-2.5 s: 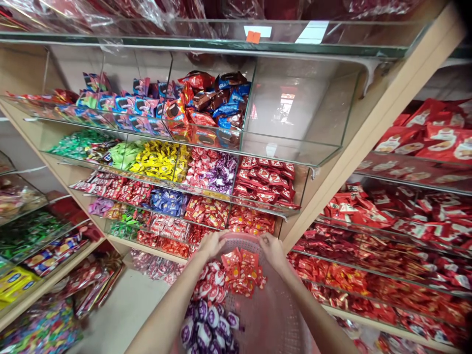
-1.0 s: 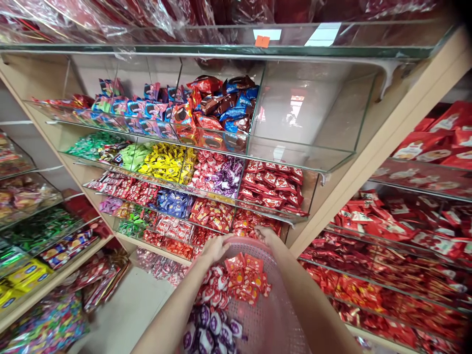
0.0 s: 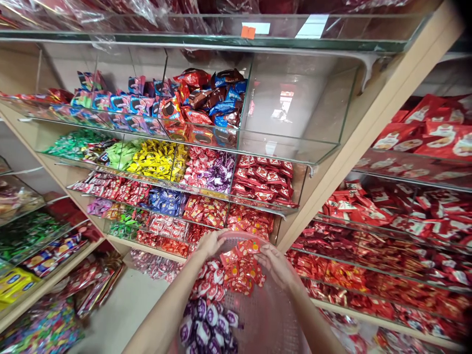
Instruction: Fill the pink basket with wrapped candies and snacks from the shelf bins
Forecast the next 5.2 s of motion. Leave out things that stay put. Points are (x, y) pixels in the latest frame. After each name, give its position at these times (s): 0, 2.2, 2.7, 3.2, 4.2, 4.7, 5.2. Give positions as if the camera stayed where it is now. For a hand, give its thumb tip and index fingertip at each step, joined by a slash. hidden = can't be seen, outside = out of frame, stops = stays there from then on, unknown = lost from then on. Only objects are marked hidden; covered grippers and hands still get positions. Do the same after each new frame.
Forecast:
red-orange candy packet: hidden (254, 242) (254, 254) (251, 253) (255, 254) (256, 263) hidden
right hand: (263, 248)/(264, 252) (259, 244)/(261, 239) (263, 254)/(261, 250) (257, 256)/(257, 252) (255, 260)/(261, 245) (262, 259)/(257, 259) (273, 261)/(275, 264)

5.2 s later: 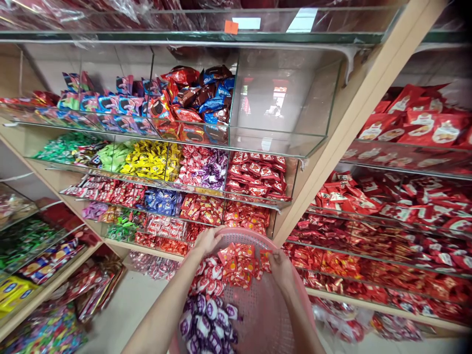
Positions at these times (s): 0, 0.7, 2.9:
right hand: (270, 254)/(271, 257) (269, 266)/(267, 262) (270, 259)/(272, 251)

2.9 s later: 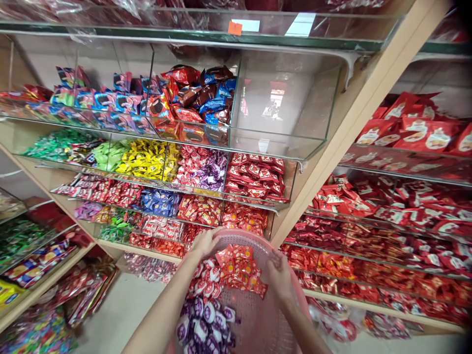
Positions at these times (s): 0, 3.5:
right hand: (268, 262)/(271, 253) (262, 281)/(265, 284)

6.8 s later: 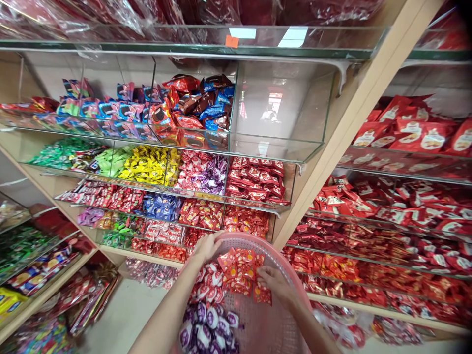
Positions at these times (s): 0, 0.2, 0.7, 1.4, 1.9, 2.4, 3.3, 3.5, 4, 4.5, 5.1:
pink plastic basket: (243, 300) (243, 300) (242, 298) (241, 295) (242, 296) (242, 298) (242, 300) (243, 300) (242, 289) (242, 290) (242, 297)
red-orange candy packet: hidden hidden hidden hidden (260, 247) (265, 261) (261, 267) (261, 267) (261, 268) (260, 268) hidden

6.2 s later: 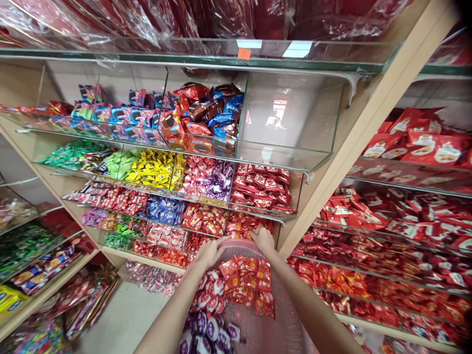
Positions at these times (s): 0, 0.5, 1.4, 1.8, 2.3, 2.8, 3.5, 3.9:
right hand: (251, 232)/(255, 235) (247, 230)/(254, 235) (257, 230)/(262, 238) (253, 266)/(249, 258) (253, 237)/(257, 242) (256, 229)/(256, 231) (266, 229)/(259, 227) (259, 232)/(261, 236)

